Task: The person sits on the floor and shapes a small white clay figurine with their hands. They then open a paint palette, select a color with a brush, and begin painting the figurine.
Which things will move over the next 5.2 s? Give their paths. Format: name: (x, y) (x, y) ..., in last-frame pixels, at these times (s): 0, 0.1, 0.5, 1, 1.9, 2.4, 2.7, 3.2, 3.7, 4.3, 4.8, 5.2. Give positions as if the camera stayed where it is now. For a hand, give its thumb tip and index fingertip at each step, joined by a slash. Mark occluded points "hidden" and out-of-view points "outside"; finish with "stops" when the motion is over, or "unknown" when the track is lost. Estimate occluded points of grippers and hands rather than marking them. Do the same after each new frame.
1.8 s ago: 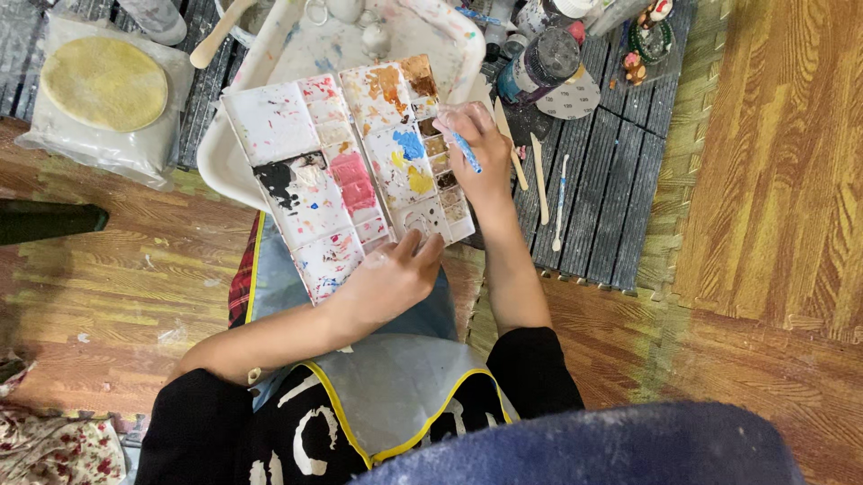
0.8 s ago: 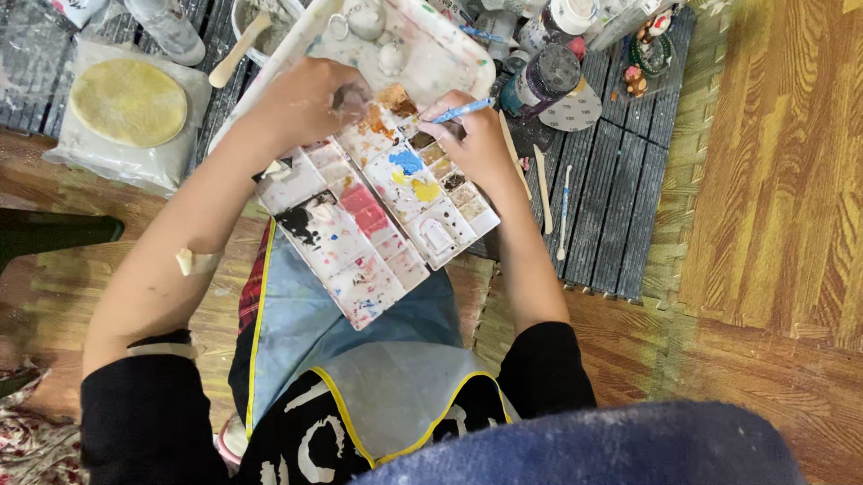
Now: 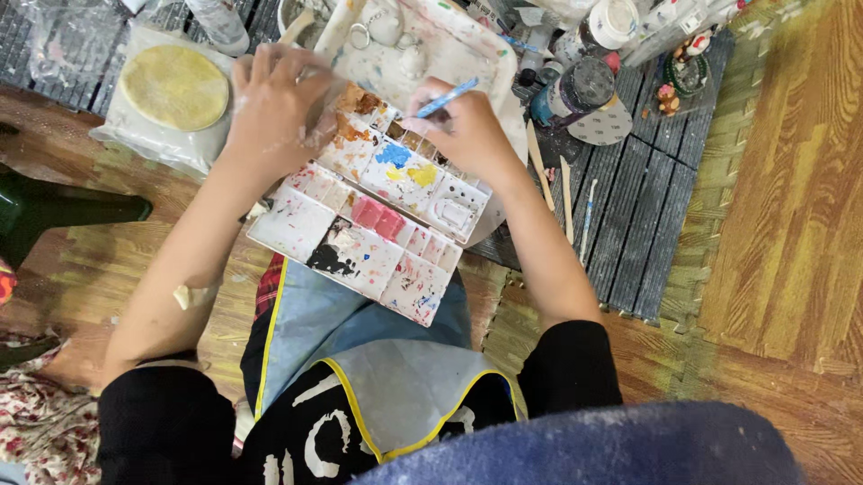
white folding paint palette: (371, 206) (371, 204) (381, 205) (376, 204) (380, 204) (378, 203) (377, 203) (361, 197) stops
blue paintbrush: (444, 100) (432, 105) (419, 98) (411, 126) (391, 134) (390, 125) (388, 119) (398, 108) (395, 109) (396, 114) (396, 116) (396, 122)
left hand: (326, 119)/(334, 84) (328, 119)/(341, 82) (330, 130)/(342, 88) (333, 128)/(342, 87) (332, 132)/(339, 92) (330, 133)/(338, 94) (332, 130)/(339, 94) (358, 114)/(345, 94) (352, 97)/(348, 88) (347, 97)/(355, 92) (349, 93)/(343, 82) (341, 93)/(335, 79)
right hand: (408, 126)/(418, 117) (396, 121)/(400, 108) (382, 115)/(402, 102) (387, 121)/(395, 106) (387, 102)/(361, 93) (369, 96)/(372, 89) (370, 98)/(375, 91) (396, 87)/(394, 77) (402, 97)/(395, 76) (394, 102)/(395, 77) (381, 98)/(394, 82) (385, 100)/(393, 87)

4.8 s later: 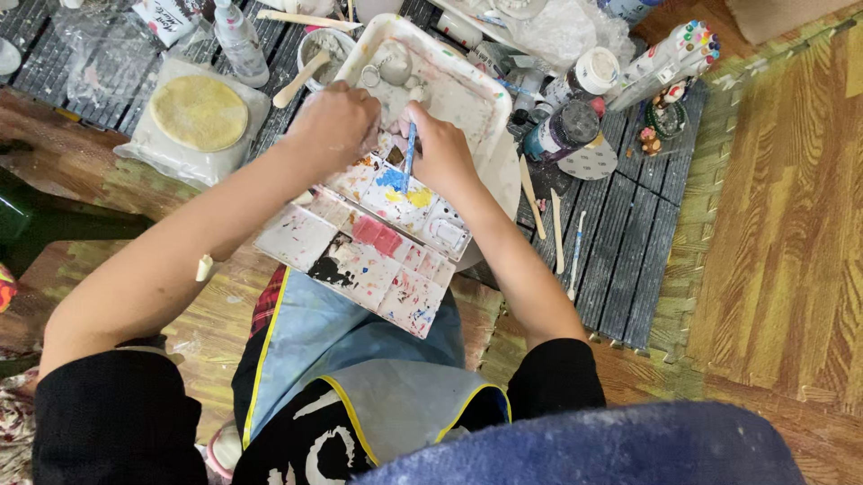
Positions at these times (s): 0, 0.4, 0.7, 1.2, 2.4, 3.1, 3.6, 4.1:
white folding paint palette: (368, 220) (368, 222) (371, 224) (369, 221) (373, 225) (382, 237) (380, 236) (374, 234)
blue paintbrush: (409, 154) (408, 159) (410, 159) (408, 158) (410, 160) (413, 131) (418, 135) (396, 137)
left hand: (366, 133)/(361, 123) (359, 132)/(354, 120) (358, 135)/(351, 120) (356, 131)/(353, 131) (331, 124)/(335, 118) (353, 149)/(349, 139) (336, 133)/(329, 128) (333, 134)/(328, 129)
right hand: (395, 137)/(408, 124) (399, 140)/(407, 129) (397, 141)/(405, 127) (394, 139)/(404, 132) (392, 141)/(407, 132) (376, 116)/(371, 119) (378, 136)/(380, 133) (355, 151)/(369, 162)

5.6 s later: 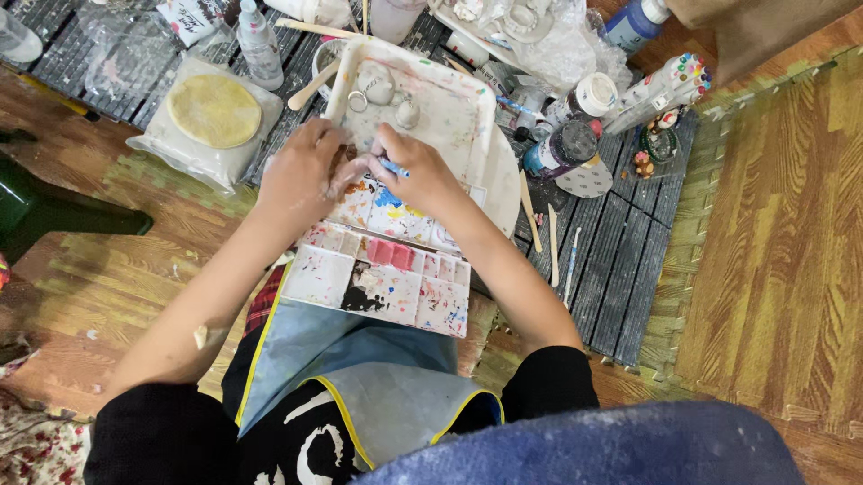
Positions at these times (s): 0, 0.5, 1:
blue paintbrush: (391, 167) (395, 165) (404, 154)
left hand: (359, 161)/(344, 139) (340, 162)/(351, 147) (339, 154)/(343, 148)

